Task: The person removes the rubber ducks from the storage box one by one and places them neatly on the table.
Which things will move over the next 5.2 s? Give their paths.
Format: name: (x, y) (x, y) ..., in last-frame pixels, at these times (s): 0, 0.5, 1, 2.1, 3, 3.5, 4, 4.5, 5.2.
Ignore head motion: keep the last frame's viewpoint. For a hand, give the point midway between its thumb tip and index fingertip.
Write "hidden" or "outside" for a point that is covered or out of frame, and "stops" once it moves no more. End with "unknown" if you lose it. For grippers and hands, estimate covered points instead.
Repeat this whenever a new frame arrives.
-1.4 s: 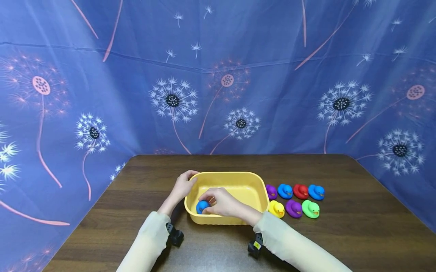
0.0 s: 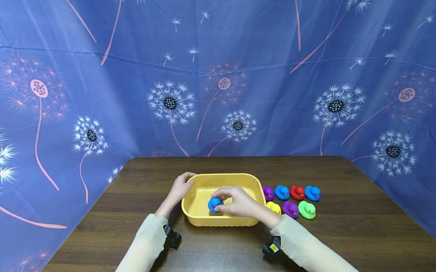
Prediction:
blue rubber duck: (215, 205) (222, 204) (230, 202) (246, 197) (257, 197) (264, 198) (273, 198) (284, 201) (298, 202)
right hand: (217, 206) (223, 206) (231, 204) (249, 198) (262, 198) (270, 199) (280, 200) (290, 202) (306, 203)

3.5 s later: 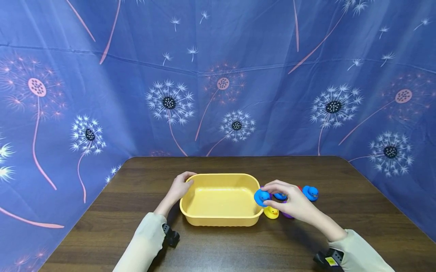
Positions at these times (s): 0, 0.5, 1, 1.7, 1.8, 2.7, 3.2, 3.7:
blue rubber duck: (262, 198) (271, 198) (282, 201) (296, 201) (298, 201) (313, 202) (320, 205) (323, 210)
right hand: (268, 198) (278, 199) (288, 202) (304, 202) (306, 203) (322, 204) (330, 205) (332, 210)

